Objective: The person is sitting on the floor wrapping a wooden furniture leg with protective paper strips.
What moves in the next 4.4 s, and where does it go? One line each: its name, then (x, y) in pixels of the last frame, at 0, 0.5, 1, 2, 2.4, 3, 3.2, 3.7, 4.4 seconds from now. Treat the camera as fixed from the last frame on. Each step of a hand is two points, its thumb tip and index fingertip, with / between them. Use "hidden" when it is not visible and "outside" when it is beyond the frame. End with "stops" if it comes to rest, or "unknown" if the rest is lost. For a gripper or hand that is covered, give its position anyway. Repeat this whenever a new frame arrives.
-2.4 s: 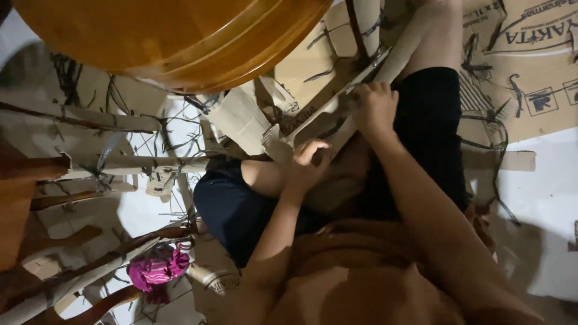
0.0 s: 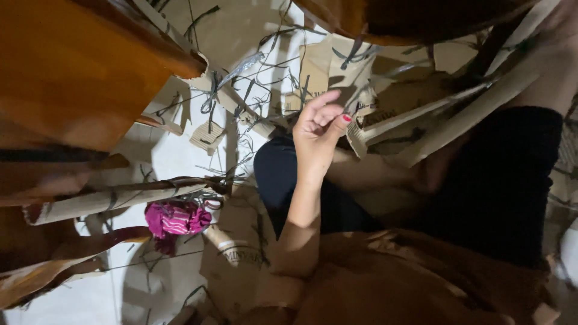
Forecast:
thin black tying string: (354, 99) (345, 92) (351, 109) (343, 95) (334, 88) (333, 87) (329, 82) (327, 83) (354, 82)
left hand: (349, 114)/(336, 93) (327, 99)/(345, 95) (320, 99)/(324, 102) (324, 94)/(323, 92) (327, 85)/(328, 77) (327, 77)/(332, 53) (330, 80)/(331, 58) (335, 82)/(331, 78) (337, 91)/(332, 110)

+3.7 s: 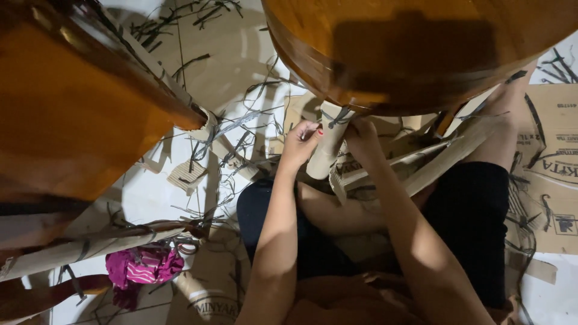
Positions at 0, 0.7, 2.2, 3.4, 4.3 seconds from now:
thin black tying string: (318, 130) (343, 131) (352, 147) (347, 150) (337, 150)
left hand: (325, 130)/(321, 126) (330, 139)/(324, 155) (344, 148)/(349, 152) (343, 149)/(347, 154) (337, 151)/(336, 155)
right hand: (349, 124)/(344, 135) (352, 128)/(351, 130) (345, 158)/(344, 155) (349, 147)/(351, 150) (338, 147)/(347, 141)

